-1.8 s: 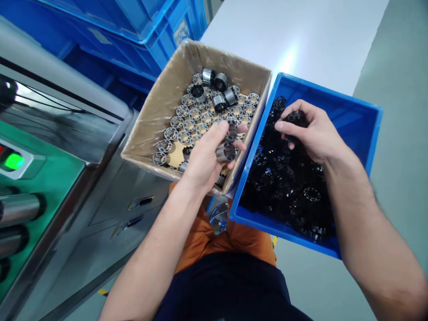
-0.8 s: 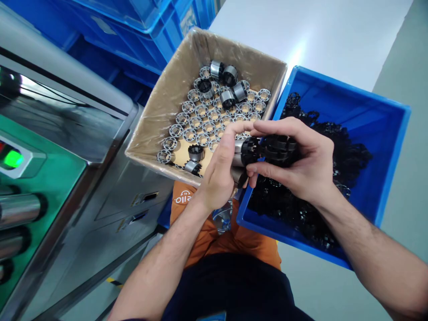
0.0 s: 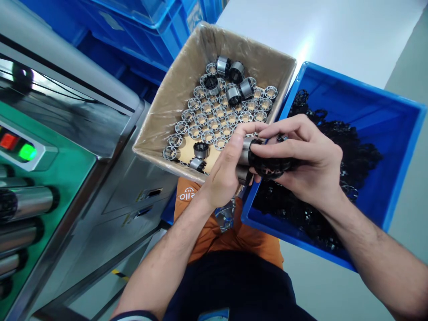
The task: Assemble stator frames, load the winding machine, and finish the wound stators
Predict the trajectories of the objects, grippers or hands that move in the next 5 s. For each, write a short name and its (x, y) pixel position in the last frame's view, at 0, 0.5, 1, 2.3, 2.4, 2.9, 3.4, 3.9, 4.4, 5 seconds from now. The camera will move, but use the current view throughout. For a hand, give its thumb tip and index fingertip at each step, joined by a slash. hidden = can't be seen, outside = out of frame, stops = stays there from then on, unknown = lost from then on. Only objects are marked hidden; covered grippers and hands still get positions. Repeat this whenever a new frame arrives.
silver cylindrical stator core: (247, 152) (225, 143) (243, 143) (201, 167) (201, 167) hidden hidden hidden hidden hidden
silver cylindrical stator core: (244, 176) (231, 161) (238, 164) (185, 140) (194, 139) (247, 143) (257, 151) (257, 155) (247, 146) (242, 156)
handful of black plastic end frames: (273, 160) (278, 148) (278, 147) (276, 143) (275, 145) (277, 147) (288, 155) (289, 158) (275, 140) (279, 141)
left hand: (242, 123)/(266, 137) (198, 95)/(234, 134) (237, 114)/(254, 135) (228, 145)/(218, 138) (231, 143)/(213, 136) (245, 110)/(259, 140) (259, 131)/(274, 138) (264, 135)/(277, 136) (251, 121)/(256, 128) (273, 147)/(255, 150)
right hand: (254, 170)/(252, 151) (269, 154)/(264, 130) (270, 144)/(262, 131) (263, 146)/(279, 139) (262, 147)/(276, 139) (265, 143)/(270, 134) (267, 148)/(260, 147) (265, 152)/(257, 141) (263, 164)/(260, 129) (270, 157)/(271, 125)

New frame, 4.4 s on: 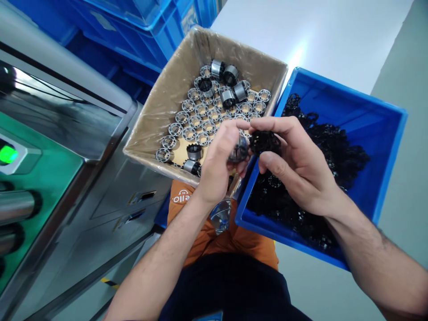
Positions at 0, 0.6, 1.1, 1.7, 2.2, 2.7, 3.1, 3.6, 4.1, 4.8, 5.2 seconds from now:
silver cylindrical stator core: (239, 148) (234, 158) (240, 155) (243, 154) (208, 154) (213, 176) (213, 176) hidden hidden hidden hidden
silver cylindrical stator core: hidden hidden hidden hidden hidden hidden (188, 131) (248, 130) (254, 149) (256, 148) (230, 146)
silver cylindrical stator core: hidden hidden hidden hidden hidden hidden (188, 148) (235, 154) (247, 173) (249, 175) (233, 161)
handful of black plastic end frames: (265, 143) (269, 144) (262, 157) (260, 156) (296, 128) (278, 138) (281, 141) (276, 146) (265, 149) (263, 149) (277, 136)
left hand: (243, 123)/(249, 130) (264, 149)/(248, 152) (235, 126)/(256, 133) (240, 128)/(258, 132) (227, 157)/(218, 155) (167, 146)/(166, 144) (193, 142)/(181, 140) (240, 103)/(249, 122) (254, 133)/(266, 122) (252, 137)/(266, 121) (216, 111)/(233, 139)
right hand: (255, 166)/(251, 131) (261, 159)/(261, 128) (256, 158)/(246, 142) (256, 158)/(250, 154) (282, 119)/(293, 111) (270, 135)/(273, 126) (266, 139)/(276, 126) (263, 144)/(265, 132) (265, 143)/(264, 140) (261, 148)/(261, 148) (269, 143)/(279, 113)

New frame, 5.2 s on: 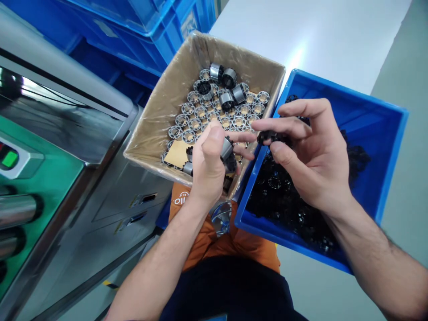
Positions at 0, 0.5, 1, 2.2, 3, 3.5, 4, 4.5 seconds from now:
silver cylindrical stator core: (226, 149) (237, 142) (244, 152) hidden (168, 145) stops
silver cylindrical stator core: (231, 163) (234, 166) (239, 177) (189, 149) (240, 148) (243, 149) (244, 151) (248, 155)
handful of black plastic end frames: (273, 138) (273, 148) (255, 152) hidden hidden hidden hidden hidden
left hand: (212, 114)/(231, 141) (233, 123)/(249, 125) (244, 131)/(256, 140) (225, 139)/(213, 126) (236, 124)/(253, 134) (240, 122)/(256, 140) (239, 129)/(257, 141) (246, 137)/(259, 146)
right hand: (265, 145)/(275, 115) (264, 143)/(263, 131) (258, 145)/(252, 141) (267, 165)/(264, 159) (248, 164)/(243, 134) (243, 161)/(250, 134) (240, 168)/(252, 143) (248, 163)/(253, 140)

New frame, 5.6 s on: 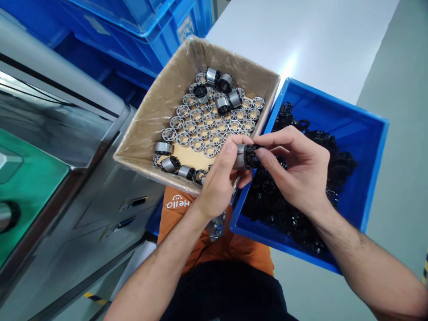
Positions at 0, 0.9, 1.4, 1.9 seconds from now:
silver cylindrical stator core: (243, 157) (185, 161) hidden hidden
left hand: (239, 137)/(253, 148) (194, 167)/(194, 158) outside unknown
right hand: (255, 150)/(250, 142) (254, 152)/(247, 148) (232, 204)/(234, 186) unknown

